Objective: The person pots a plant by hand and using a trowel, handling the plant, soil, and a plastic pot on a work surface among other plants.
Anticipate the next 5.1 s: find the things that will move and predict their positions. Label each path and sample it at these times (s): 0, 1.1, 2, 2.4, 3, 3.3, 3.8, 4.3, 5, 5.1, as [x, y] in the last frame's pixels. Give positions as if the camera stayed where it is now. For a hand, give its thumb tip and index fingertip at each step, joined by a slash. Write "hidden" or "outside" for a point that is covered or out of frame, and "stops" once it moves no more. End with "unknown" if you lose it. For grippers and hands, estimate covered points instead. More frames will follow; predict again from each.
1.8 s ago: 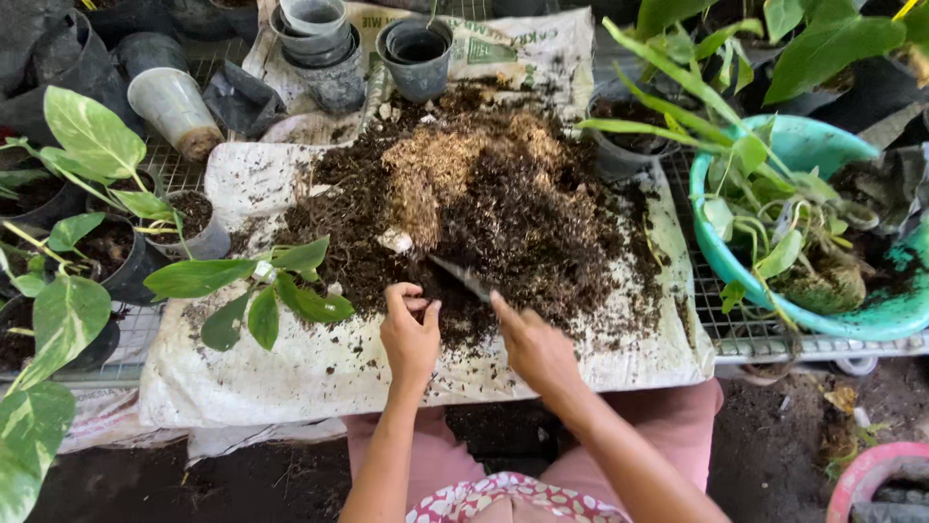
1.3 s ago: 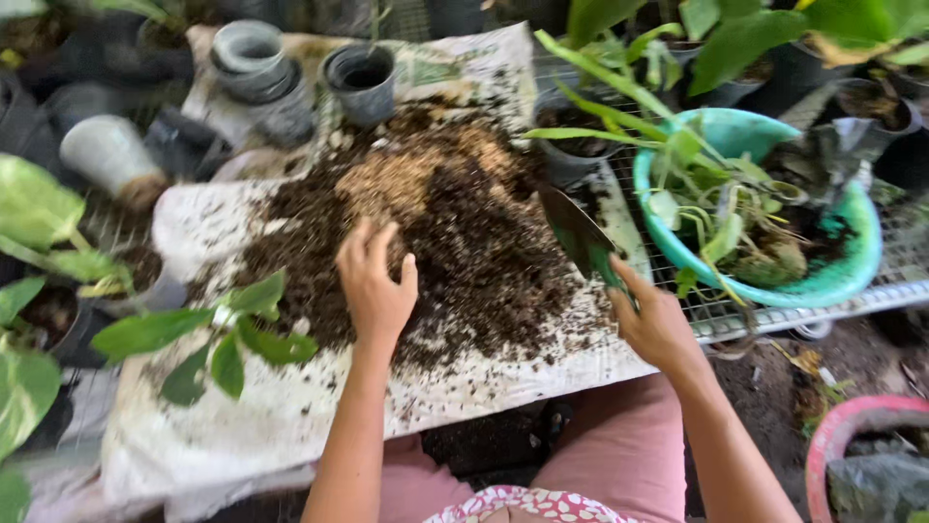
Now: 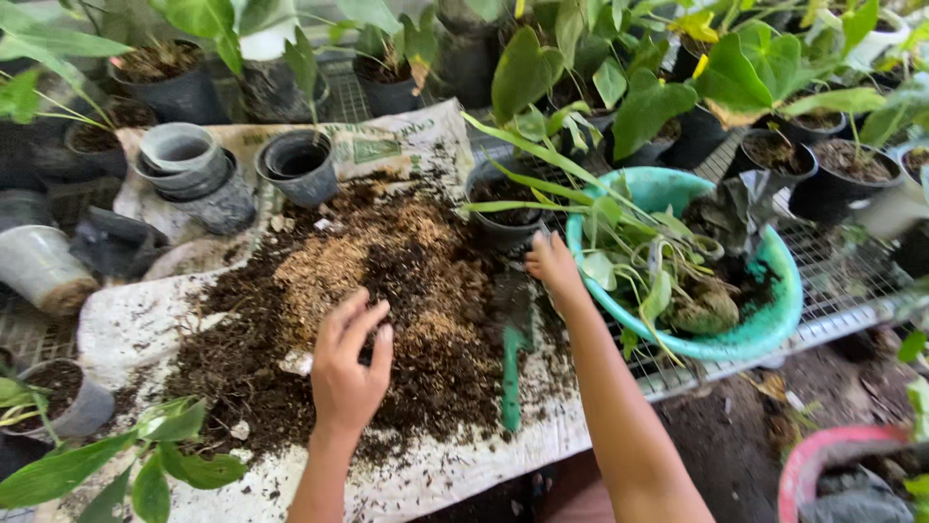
green garden trowel: [512, 328] [512, 328] [512, 328] [512, 328] [512, 328] [519, 334] [535, 356] [547, 349] [421, 298] [442, 314]
wide gray plastic pot: [509, 203] [387, 267] [235, 240] [153, 261] [146, 291] stops
dark compacted soil clump: [508, 199] [388, 279] [354, 354] [374, 441] [374, 441] [374, 441] [388, 420] [373, 299] [358, 294] [367, 299]
left hand: [387, 327]/[384, 306] [335, 315]/[318, 281] [233, 267]/[137, 262] [215, 311]/[55, 267] [123, 296]/[138, 310] [131, 317]/[83, 299] [402, 467]/[359, 394] [329, 280]/[320, 286] [330, 316]/[314, 297] [339, 320]/[321, 303]
right hand: [536, 232]/[556, 232] [439, 306]/[445, 254] [376, 390]/[335, 317] [492, 386]/[509, 336] [471, 429]/[484, 374] [525, 406]/[520, 356] [575, 413]/[563, 400] [577, 409]/[558, 378] [443, 323]/[435, 313] [468, 346]/[456, 335]

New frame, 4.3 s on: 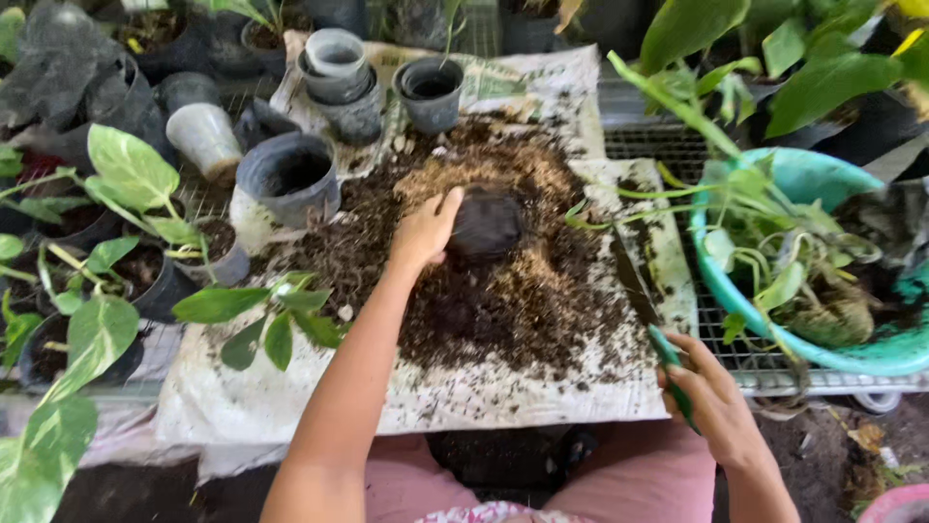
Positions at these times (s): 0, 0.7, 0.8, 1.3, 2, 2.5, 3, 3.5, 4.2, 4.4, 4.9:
green garden trowel: [644, 311] [526, 234] [541, 254] [530, 236] [588, 271] [480, 206] [528, 230] [566, 266] [539, 256] [483, 252] [532, 309]
dark compacted soil clump: [485, 224] [468, 219] [475, 225] [478, 231] [491, 225] [473, 216] [479, 223] [484, 224] [477, 222] stops
left hand: [460, 190]/[443, 199] [445, 229]/[434, 210] [452, 235]/[438, 217] [457, 225]/[443, 213] [456, 222]/[445, 214] [457, 234]/[440, 210] [466, 229]/[452, 223] [451, 234]/[443, 225] [456, 196]/[446, 191] [458, 204]/[457, 201] [452, 222]/[434, 198]
right hand: [674, 368]/[657, 336] [558, 253]/[548, 245] [577, 282]/[561, 272] [587, 274]/[559, 246] [631, 310]/[622, 289] [514, 234]/[500, 217] [552, 270]/[548, 256] [601, 308]/[589, 292] [579, 292]/[561, 262] [506, 263]/[505, 269] [551, 357]/[550, 324]

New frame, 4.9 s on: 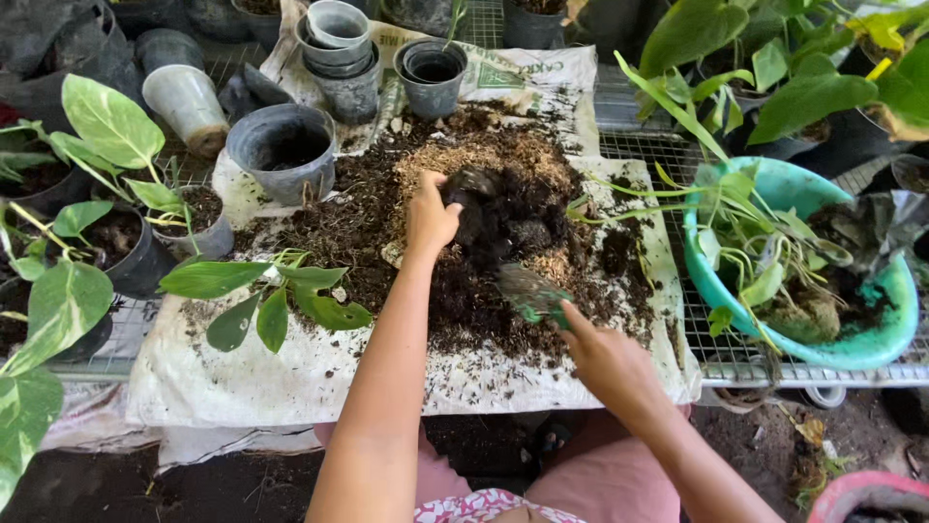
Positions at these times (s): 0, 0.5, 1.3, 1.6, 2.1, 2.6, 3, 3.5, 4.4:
green garden trowel: [539, 296] [462, 233] [580, 243] [499, 232] [533, 200] [473, 215] [542, 221] [566, 178] [617, 161]
dark compacted soil clump: [476, 203] [444, 203] [469, 221] [459, 217] [443, 212] [430, 195] hidden hidden hidden
potting soil and husk mix: [479, 259] [479, 259] [479, 259] [479, 259] [471, 250] [468, 246] [467, 243] [468, 235] [485, 209]
left hand: [460, 206]/[443, 181] [425, 220]/[406, 198] [448, 219]/[426, 172] [450, 238]/[439, 216] [427, 213]/[424, 192] [433, 221]/[414, 203] [431, 205]/[413, 195] [433, 182]/[404, 170] [515, 225]/[479, 185]
right hand: [563, 342]/[560, 310] [476, 261]/[466, 241] [612, 295]/[609, 261] [546, 282]/[523, 244] [550, 236]/[545, 212] [488, 249]/[487, 222] [564, 260]/[565, 229] [577, 198]/[575, 202] [648, 195]/[646, 169]

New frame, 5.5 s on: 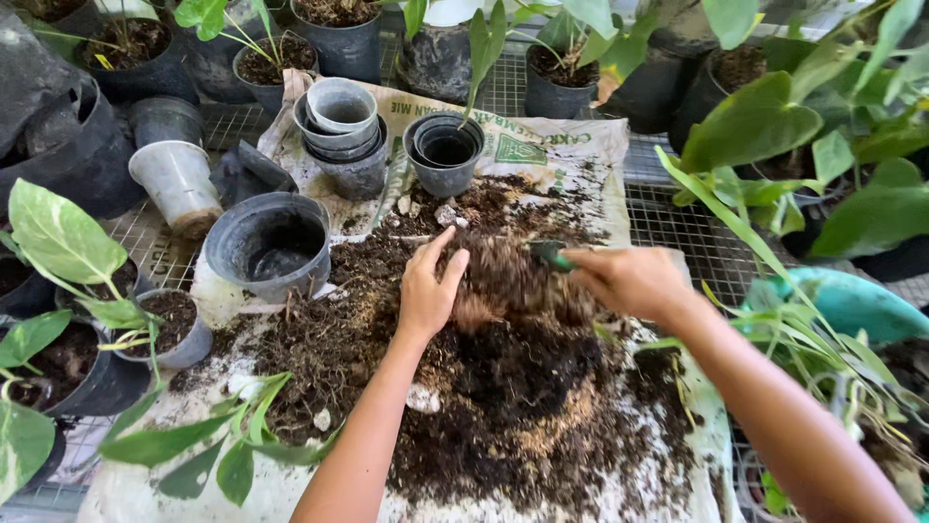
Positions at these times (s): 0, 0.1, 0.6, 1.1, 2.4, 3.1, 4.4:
green garden trowel: [540, 254] [548, 281] [572, 373] [596, 433] [579, 406] [543, 464] outside
unpotted green leafy plant: [239, 433] [239, 433] [239, 433] [239, 433] [239, 433] [239, 433] [208, 429]
potting soil and husk mix: [486, 341] [489, 351] [482, 343] [489, 347] [492, 348] [487, 340] [484, 365]
left hand: [468, 252]/[455, 228] [470, 265]/[464, 240] [557, 435]/[544, 359] [533, 443]/[506, 389] [473, 428]/[487, 407] [457, 498]/[388, 441] [258, 418]/[245, 418]
right hand: [574, 280]/[563, 256] [573, 299]/[560, 270] [631, 422]/[612, 385] [699, 512]/[641, 463] [603, 458]/[592, 420] [612, 497]/[580, 472] outside

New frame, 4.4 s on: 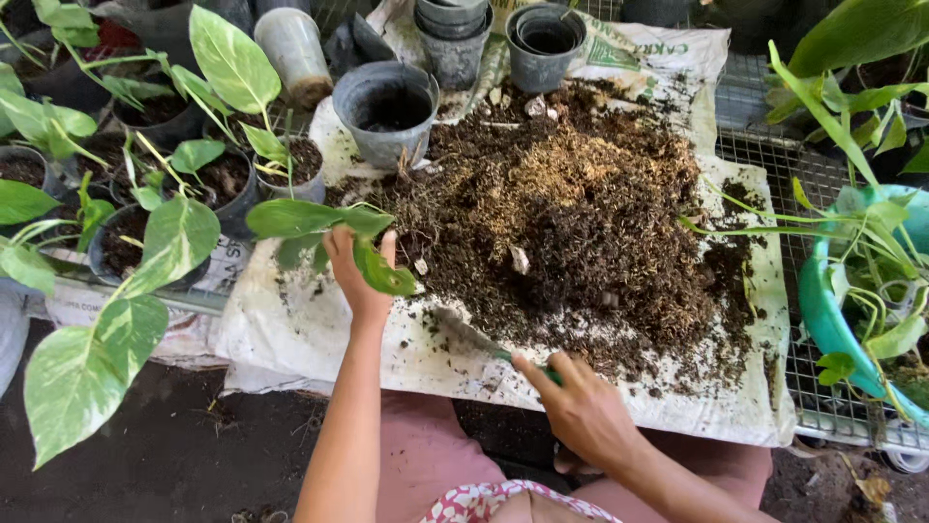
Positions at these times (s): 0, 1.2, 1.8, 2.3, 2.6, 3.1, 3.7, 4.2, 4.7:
green garden trowel: [479, 340] [580, 231] [454, 263] [474, 223] [403, 234] [480, 218] [565, 216] [624, 231] [629, 243]
unpotted green leafy plant: [345, 237] [287, 194] [239, 157] [134, 150] [158, 162] [312, 198] [251, 209] [309, 272] [309, 272]
potting soil and husk mix: [573, 225] [587, 224] [590, 221] [585, 217] [587, 224] [597, 225] [594, 209] [579, 210] [586, 218]
tuft of dry roots: [408, 170] [408, 170] [408, 170] [408, 170] [408, 170] [408, 170] [563, 131] [613, 130] [456, 146]
left hand: [390, 229]/[373, 234] [330, 201]/[328, 212] [293, 155]/[274, 168] [194, 139]/[186, 165] [215, 152]/[202, 179] [348, 238]/[319, 201] [365, 154]/[344, 121] [601, 152]/[587, 149] [449, 177]/[431, 164]
right hand: [556, 384]/[519, 353] [608, 290]/[601, 259] [514, 320]/[486, 285] [490, 274]/[482, 237] [432, 296]/[415, 251] [499, 270]/[496, 239] [608, 279]/[596, 247] [659, 301]/[647, 268] [649, 295]/[639, 268]

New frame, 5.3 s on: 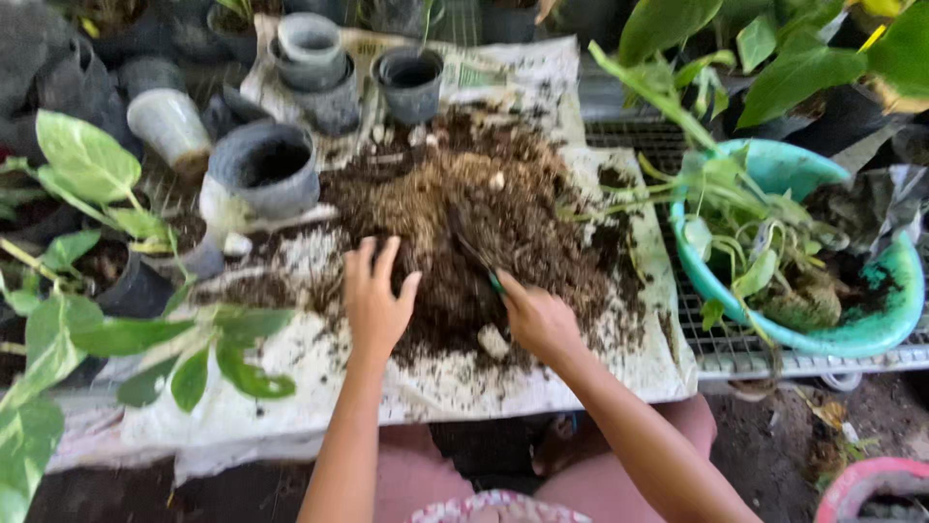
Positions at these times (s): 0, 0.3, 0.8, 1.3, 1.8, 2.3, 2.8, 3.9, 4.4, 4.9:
green garden trowel: [479, 261] [515, 236] [482, 278] [441, 283] [477, 277] [479, 266] [465, 253] [510, 238] [642, 295] [686, 321]
left hand: [412, 272]/[393, 238] [490, 323]/[470, 273] [440, 314]/[433, 309] [393, 294]/[383, 277] [380, 282]/[368, 249] [413, 262]/[402, 241] [426, 275]/[424, 255] [430, 245]/[394, 208] [530, 308]/[517, 268] [608, 243]/[610, 246]
right hand: [504, 300]/[496, 273] [557, 280]/[544, 261] [508, 319]/[501, 294] [481, 323]/[468, 299] [525, 320]/[512, 300] [503, 307]/[495, 287] [488, 287]/[482, 267] [517, 281]/[512, 261] [686, 366]/[678, 328] [716, 379]/[714, 343]

